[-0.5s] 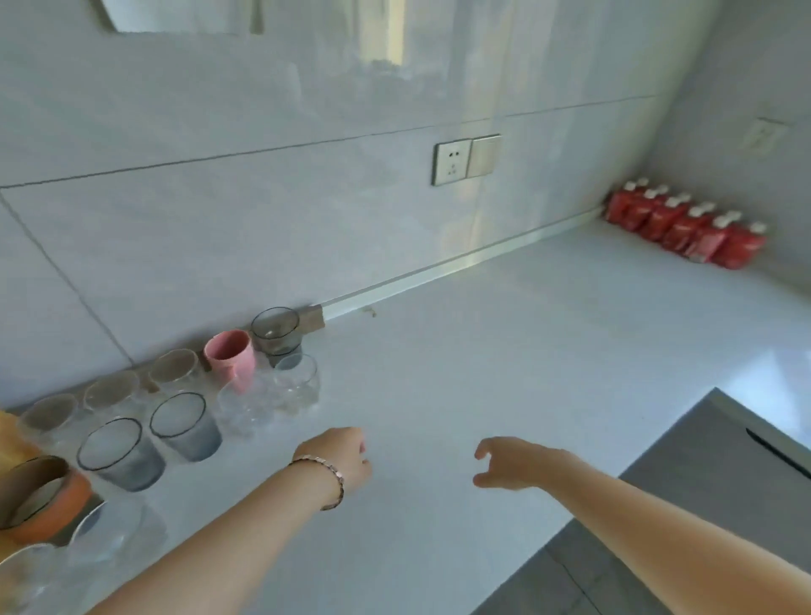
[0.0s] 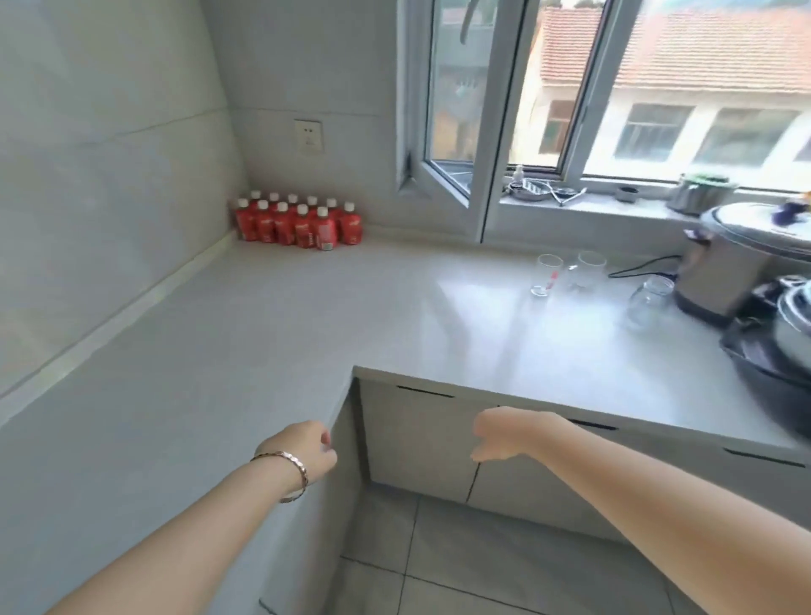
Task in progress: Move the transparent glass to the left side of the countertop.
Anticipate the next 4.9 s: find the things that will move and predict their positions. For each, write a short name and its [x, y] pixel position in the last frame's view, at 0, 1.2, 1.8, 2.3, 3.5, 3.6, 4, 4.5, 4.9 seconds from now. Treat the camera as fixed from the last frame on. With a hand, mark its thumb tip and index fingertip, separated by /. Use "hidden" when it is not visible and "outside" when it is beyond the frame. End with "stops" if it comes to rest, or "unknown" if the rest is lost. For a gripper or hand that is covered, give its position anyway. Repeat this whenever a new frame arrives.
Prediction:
clear glass with red print: [546, 275] [546, 275] [548, 273] [487, 299] hidden hidden outside outside outside
glass mug with black print: [649, 302] [649, 302] [618, 292] [539, 290] outside outside outside outside outside
left hand: [328, 448]/[328, 439] [529, 290]/[524, 293] [566, 271]/[544, 259] [514, 301]/[492, 278] unknown
right hand: [478, 449]/[497, 450] [639, 281]/[675, 274] [614, 279]/[624, 270] [540, 285]/[530, 268] outside outside outside outside outside

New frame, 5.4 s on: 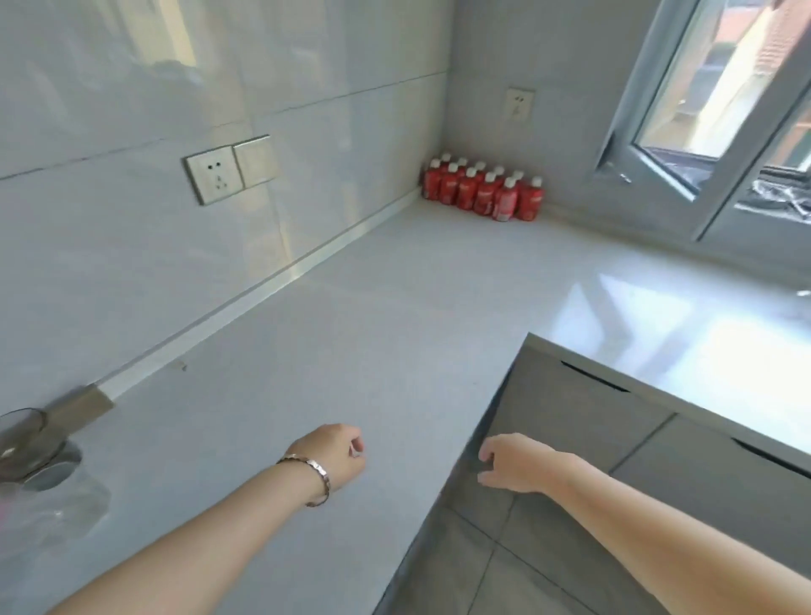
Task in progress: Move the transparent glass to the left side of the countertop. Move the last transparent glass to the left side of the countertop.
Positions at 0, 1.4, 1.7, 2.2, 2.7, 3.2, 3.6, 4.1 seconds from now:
plain clear glass mug: outside outside outside [778, 299] [627, 380] [422, 485] [192, 531] [89, 547]
left hand: [359, 451]/[362, 445] [699, 300]/[702, 302] [686, 310]/[695, 309] [666, 324]/[662, 330] [538, 478]/[542, 482] outside outside outside
right hand: [478, 472]/[478, 455] outside [808, 288]/outside [773, 300]/[762, 286] [634, 394]/[584, 354] [426, 523]/[374, 458] [195, 569]/[162, 513] [81, 599]/[82, 516]

